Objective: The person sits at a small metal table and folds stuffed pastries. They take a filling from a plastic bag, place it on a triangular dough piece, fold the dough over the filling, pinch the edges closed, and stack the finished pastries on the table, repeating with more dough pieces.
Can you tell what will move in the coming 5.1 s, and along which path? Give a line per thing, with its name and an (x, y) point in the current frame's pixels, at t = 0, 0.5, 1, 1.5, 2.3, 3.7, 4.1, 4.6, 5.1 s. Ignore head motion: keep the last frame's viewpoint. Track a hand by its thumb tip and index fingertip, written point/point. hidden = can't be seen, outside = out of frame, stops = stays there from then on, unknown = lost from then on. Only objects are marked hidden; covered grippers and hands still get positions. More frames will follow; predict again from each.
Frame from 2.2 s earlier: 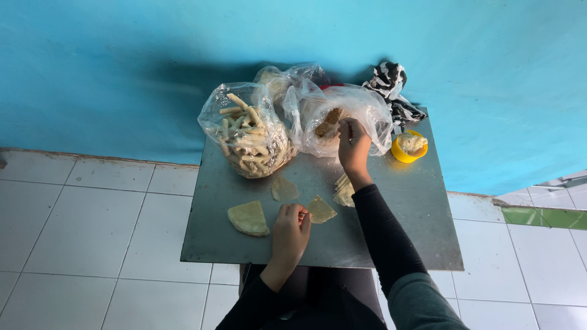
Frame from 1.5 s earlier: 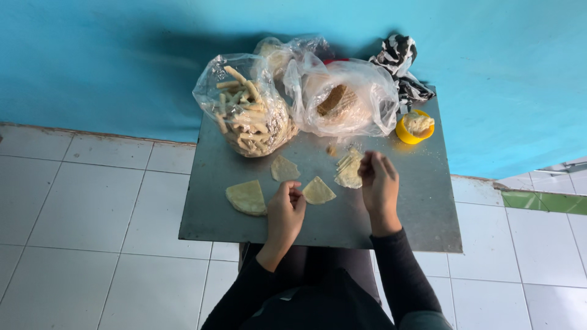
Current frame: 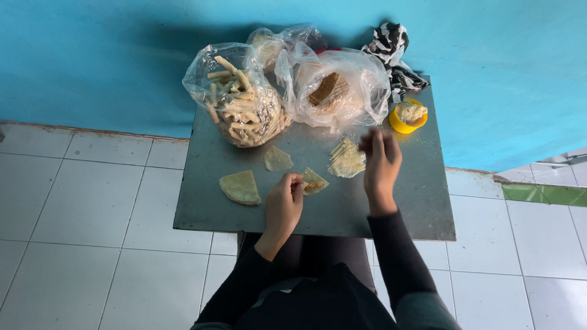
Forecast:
triangular dough wrapper: (314, 182) (315, 185) (313, 185) (312, 182) (310, 180) (308, 179) (309, 175) (305, 158) hidden
left hand: (301, 184)/(299, 177) (309, 187)/(305, 181) (309, 191)/(305, 189) (310, 191)/(307, 188) (306, 189)/(306, 186) (309, 186)/(303, 179) (302, 170)/(294, 165) (317, 163)/(307, 154) (238, 65)/(226, 64)
right hand: (379, 134)/(371, 132) (332, 176)/(335, 168) (330, 189)/(331, 185) (323, 192)/(321, 183) (315, 197)/(312, 186) (313, 181)/(315, 173) (312, 168)/(318, 164) (334, 139)/(339, 137) (355, 178)/(347, 172)

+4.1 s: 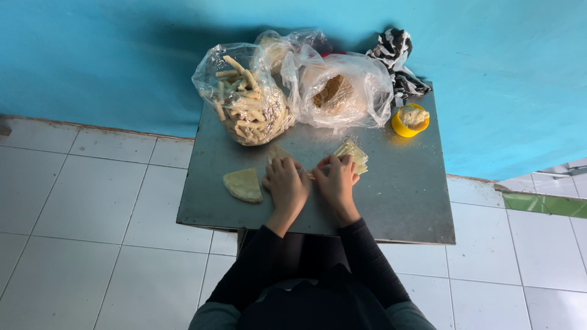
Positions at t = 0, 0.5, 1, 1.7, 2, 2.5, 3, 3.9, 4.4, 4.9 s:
triangular dough wrapper: (311, 176) (308, 159) hidden hidden hidden hidden hidden hidden hidden hidden
torn dough scrap: (276, 154) (276, 154) (276, 154) (276, 154) (276, 154) (283, 158) (312, 165) (317, 176) (297, 171) (279, 167)
triangular dough wrapper: hidden hidden hidden (353, 165) (339, 173) (320, 177) stops
left hand: (304, 171)/(296, 166) (319, 164)/(309, 156) (245, 66)/(233, 65) (334, 175)/(332, 171) (319, 180)/(316, 177) (277, 160)/(268, 150) (308, 172)/(307, 156) (307, 166)/(307, 165) (286, 159)/(279, 154) (323, 181)/(322, 174)
right hand: (313, 170)/(320, 166) (337, 141)/(341, 140) (356, 181)/(348, 175) (358, 175)/(360, 163) (355, 174)/(360, 163) (325, 171)/(327, 161) (316, 173)/(314, 164) (333, 174)/(328, 173) (333, 182)/(335, 172) (331, 191)/(334, 185)

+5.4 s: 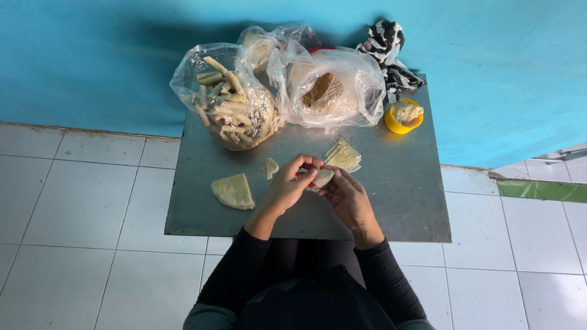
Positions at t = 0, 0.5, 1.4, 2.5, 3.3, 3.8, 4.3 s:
clear plastic spoon: hidden hidden hidden (324, 101) (333, 178) (329, 188) (334, 102)
left hand: (314, 171)/(319, 166) (311, 178)/(312, 169) (310, 176)/(305, 172) (316, 176)/(310, 175) (309, 180)/(305, 172) (307, 178)/(304, 170) (310, 178)/(310, 173)
right hand: (335, 174)/(325, 167) (327, 184)/(331, 176) (314, 114)/(313, 105) (342, 84)/(334, 86) (363, 180)/(352, 180) (349, 202)/(343, 197) (358, 109)/(349, 104)

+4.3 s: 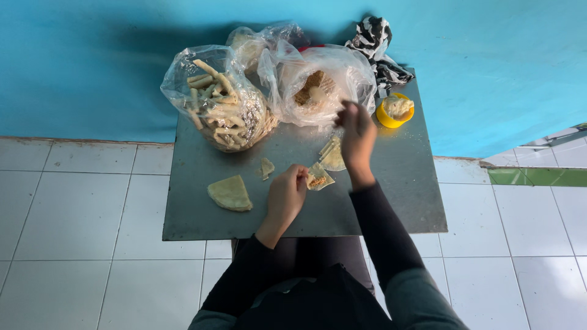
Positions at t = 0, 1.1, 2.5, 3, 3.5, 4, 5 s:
triangular dough wrapper: (318, 178) (318, 176) (316, 172) (317, 171) (315, 170) (316, 191) hidden
left hand: (306, 177)/(306, 171) (311, 180)/(309, 178) (312, 176)/(310, 171) (314, 173)/(310, 167) (309, 168)/(309, 166) (310, 192)/(305, 190) (221, 75)/(206, 65)
right hand: (349, 105)/(340, 100) (330, 180)/(334, 176) (319, 174)/(320, 170) (320, 170)/(321, 165) (319, 172)/(322, 166) (320, 189)/(324, 185) (339, 155)/(341, 154)

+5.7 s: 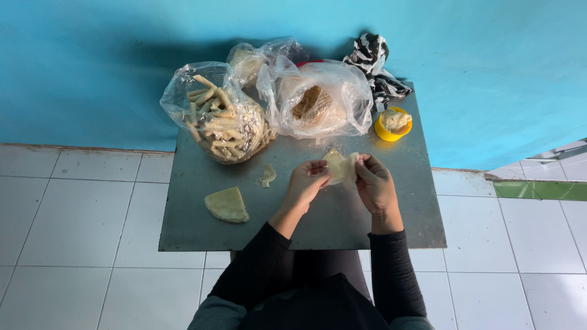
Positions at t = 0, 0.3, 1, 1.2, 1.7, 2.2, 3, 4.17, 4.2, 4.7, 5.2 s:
triangular dough wrapper: (336, 168) (332, 186) (317, 182) (320, 184) (307, 170) (306, 189) stops
triangular dough wrapper: (348, 169) (364, 172) (345, 188) stops
clear plastic spoon: hidden hidden hidden hidden hidden hidden (315, 110) (316, 184) (316, 184) (317, 192) hidden
left hand: (332, 167)/(329, 161) (334, 177)/(320, 155) (307, 180)/(297, 166) (312, 182)/(301, 166) (295, 171)/(290, 152) (296, 190)/(290, 177) (302, 195)/(295, 193) (294, 191)/(288, 184) (294, 190)/(288, 183) (293, 190)/(288, 183) (295, 189)/(293, 183)
right hand: (360, 160)/(356, 156) (376, 164)/(372, 164) (316, 199)/(318, 187) (323, 194)/(325, 185) (332, 175)/(326, 171) (330, 135)/(326, 122) (328, 110)/(325, 104) (343, 179)/(334, 178) (341, 181)/(333, 179) (340, 195)/(333, 193) (359, 133)/(353, 128)

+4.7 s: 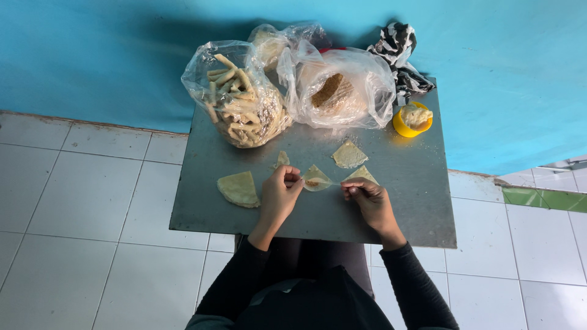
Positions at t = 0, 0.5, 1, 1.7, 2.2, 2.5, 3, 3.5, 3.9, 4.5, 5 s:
triangular dough wrapper: (316, 179) (316, 179) (318, 179) (316, 178) (313, 176) (313, 174) (313, 177) (313, 173) (313, 171) (316, 164) (308, 135)
triangular dough wrapper: (361, 175) (361, 175) (361, 175) (361, 175) (361, 175) (361, 175) (361, 175) (361, 175) (361, 175) (361, 175) (350, 183)
left hand: (303, 179)/(298, 172) (305, 179)/(303, 173) (313, 184)/(309, 178) (313, 184)/(309, 178) (310, 195)/(309, 185) (312, 183)/(307, 179) (312, 184)/(307, 177) (314, 171)/(307, 169) (309, 170)/(303, 169) (311, 152)/(302, 146) (315, 135)/(303, 134)
right hand: (350, 188)/(343, 186) (375, 127)/(369, 121) (332, 186)/(334, 178) (324, 186)/(327, 177) (317, 194)/(313, 182) (314, 185)/(314, 179) (315, 179)/(319, 174) (316, 171)/(322, 167) (318, 169)/(323, 167) (319, 153)/(321, 147) (348, 176)/(353, 175)

